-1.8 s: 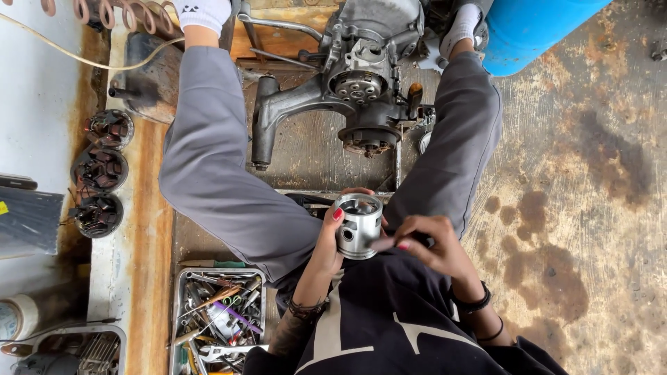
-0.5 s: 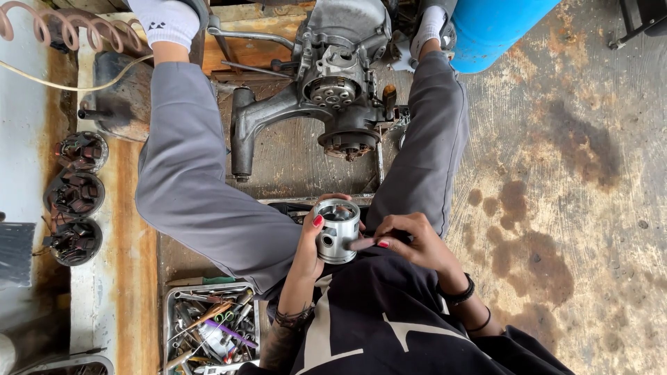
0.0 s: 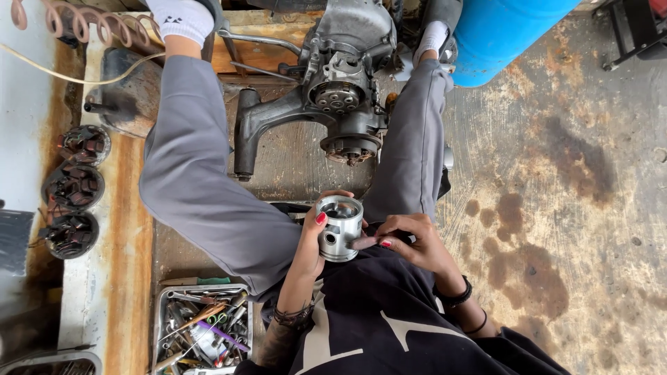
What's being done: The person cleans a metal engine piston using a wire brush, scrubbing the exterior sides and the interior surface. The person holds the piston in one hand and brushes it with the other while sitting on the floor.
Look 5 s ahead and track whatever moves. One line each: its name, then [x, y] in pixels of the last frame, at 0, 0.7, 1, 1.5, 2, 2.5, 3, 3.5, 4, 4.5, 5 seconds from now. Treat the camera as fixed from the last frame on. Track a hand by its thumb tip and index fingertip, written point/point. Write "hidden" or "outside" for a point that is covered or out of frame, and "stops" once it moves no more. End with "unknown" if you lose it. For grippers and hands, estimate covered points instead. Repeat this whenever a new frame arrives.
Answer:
silver metal engine piston: [339, 228] [329, 235] [333, 231] [326, 234] [306, 224] [331, 229] [331, 228] [334, 230] [331, 225] stops
wire brush with reddish handle: [382, 239] [373, 242] [367, 253] [368, 252] [354, 252] [368, 242] [385, 225] [376, 248] [380, 231] [379, 234] [381, 225]
left hand: [322, 214]/[351, 195] [305, 220]/[343, 197] [313, 219]/[347, 198] [306, 221]/[338, 200] [281, 213]/[318, 189] [316, 211]/[342, 196] [312, 215]/[341, 196] [317, 221]/[346, 198] [317, 216]/[334, 188] stops
right hand: [378, 237]/[376, 238] [370, 241]/[368, 241] [362, 253]/[362, 251] [365, 250]/[364, 252] [349, 252]/[351, 250] [364, 242]/[363, 240] [381, 225]/[377, 228] [371, 246]/[372, 249] [375, 231]/[376, 230] [375, 235]/[377, 234] [376, 228]/[377, 228]

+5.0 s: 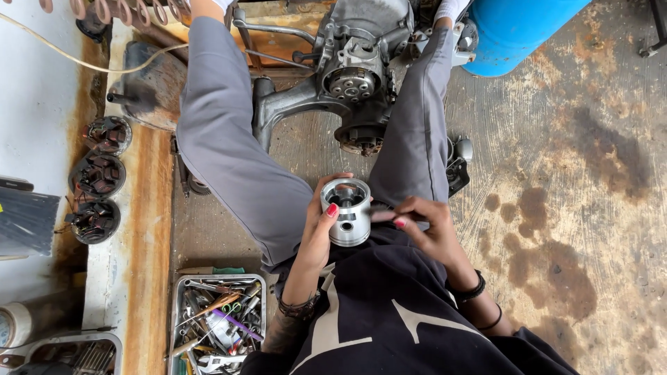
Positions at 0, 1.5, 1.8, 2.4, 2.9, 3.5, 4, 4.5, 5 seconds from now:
silver metal engine piston: [347, 211] [359, 216] [362, 218] [359, 220] [357, 221] [352, 218] stops
wire brush with reddish handle: [401, 216] [398, 236] [408, 223] [392, 245] [388, 250] [394, 238] [397, 235] [395, 231] [392, 240]
left hand: [334, 203]/[350, 175] [349, 211]/[369, 185] [349, 209]/[367, 183] [348, 211]/[367, 186] [344, 211]/[368, 189] [336, 208]/[363, 185] [331, 210]/[363, 188] [328, 206]/[359, 185] [333, 212]/[360, 189]
right hand: [396, 218]/[397, 219] [393, 241]/[397, 241] [402, 222]/[403, 228] [385, 248]/[390, 250] [383, 252]/[385, 255] [390, 239]/[390, 245] [391, 238]/[391, 246] [387, 237]/[388, 246] [388, 243]/[390, 247]

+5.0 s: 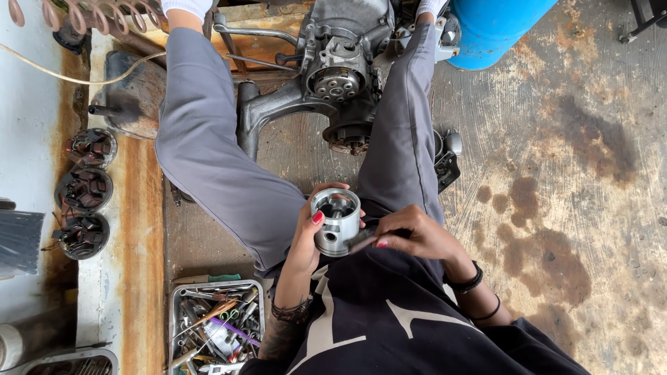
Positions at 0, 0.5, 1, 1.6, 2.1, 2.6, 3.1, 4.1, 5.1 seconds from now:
wire brush with reddish handle: [380, 237] [377, 246] [381, 238] [389, 227] [387, 228] [385, 231] [380, 243] [378, 245] [379, 235]
left hand: [319, 213]/[346, 188] [325, 214]/[350, 189] [323, 213]/[349, 187] [323, 211]/[347, 188] [326, 213]/[349, 188] [332, 217]/[355, 190] [337, 221]/[359, 194] [337, 220]/[358, 193] [334, 218]/[348, 190]
right hand: [376, 241]/[379, 245] [372, 248]/[376, 252] [377, 241]/[377, 245] [384, 229]/[390, 236] [383, 228]/[385, 236] [380, 235]/[382, 239] [376, 246]/[378, 249] [373, 247]/[376, 251] [374, 245]/[375, 245]

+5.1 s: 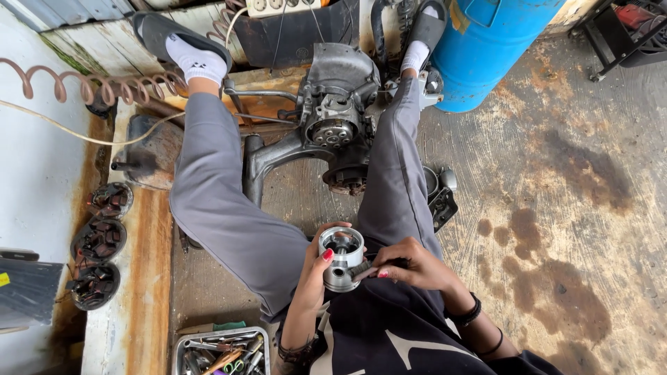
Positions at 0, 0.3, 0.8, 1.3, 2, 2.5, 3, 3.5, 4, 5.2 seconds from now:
silver metal engine piston: [341, 258] [340, 259] [340, 261] [342, 260] [340, 260] [341, 259] [335, 256] [335, 251] [351, 254] [364, 254]
wire brush with reddish handle: [381, 267] [382, 263] [381, 268] [381, 272] [382, 264] [379, 273] [379, 258] [399, 226] [413, 233] [415, 229]
left hand: [336, 252]/[348, 225] [332, 254]/[347, 225] [334, 255]/[348, 226] [334, 254]/[348, 226] [327, 252]/[350, 226] [333, 252]/[349, 226] [329, 250]/[340, 223] [352, 276]/[333, 214] [372, 276]/[350, 226] [379, 271]/[366, 221]
right hand: [377, 276]/[378, 277] [375, 271]/[380, 274] [375, 277]/[379, 276] [376, 282]/[380, 276] [375, 273]/[377, 270] [375, 284]/[378, 278] [375, 268]/[380, 261] [420, 244]/[398, 223] [404, 237]/[390, 241] [417, 223]/[411, 229]

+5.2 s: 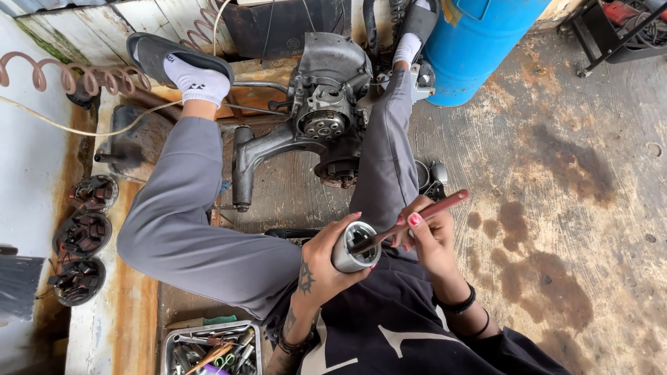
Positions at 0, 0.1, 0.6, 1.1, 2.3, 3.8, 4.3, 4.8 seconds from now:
silver metal engine piston: [355, 248] [354, 246] [359, 250] [363, 252] [365, 259] [353, 252] stops
wire brush with reddish handle: [407, 223] [403, 227] [399, 231] [407, 229] [403, 231] [419, 245] [412, 234] [410, 246]
left hand: [371, 265]/[358, 214] [370, 262]/[360, 212] [372, 268]/[368, 217] [375, 269]/[372, 219] [370, 279]/[375, 228] [372, 265]/[359, 220] stops
right hand: [409, 216]/[403, 222] [393, 225]/[384, 231] [384, 231]/[381, 239] [396, 228]/[390, 231] [391, 227]/[390, 230] [423, 250]/[408, 247] [411, 234]/[405, 232] [404, 248]/[391, 250]

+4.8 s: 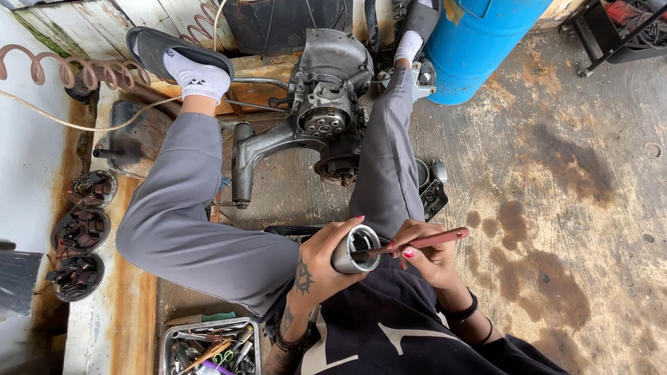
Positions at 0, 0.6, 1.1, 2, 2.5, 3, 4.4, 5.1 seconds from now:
wire brush with reddish handle: [410, 245] [395, 250] [395, 245] [398, 242] [403, 239] [405, 242] [395, 242] [405, 235]
right hand: [404, 247]/[392, 249] [373, 255]/[369, 255] [375, 251]/[371, 251] [380, 248]/[378, 249] [390, 242]/[384, 245] [394, 244]/[389, 247] [380, 248]/[373, 254] [397, 238]/[385, 242]

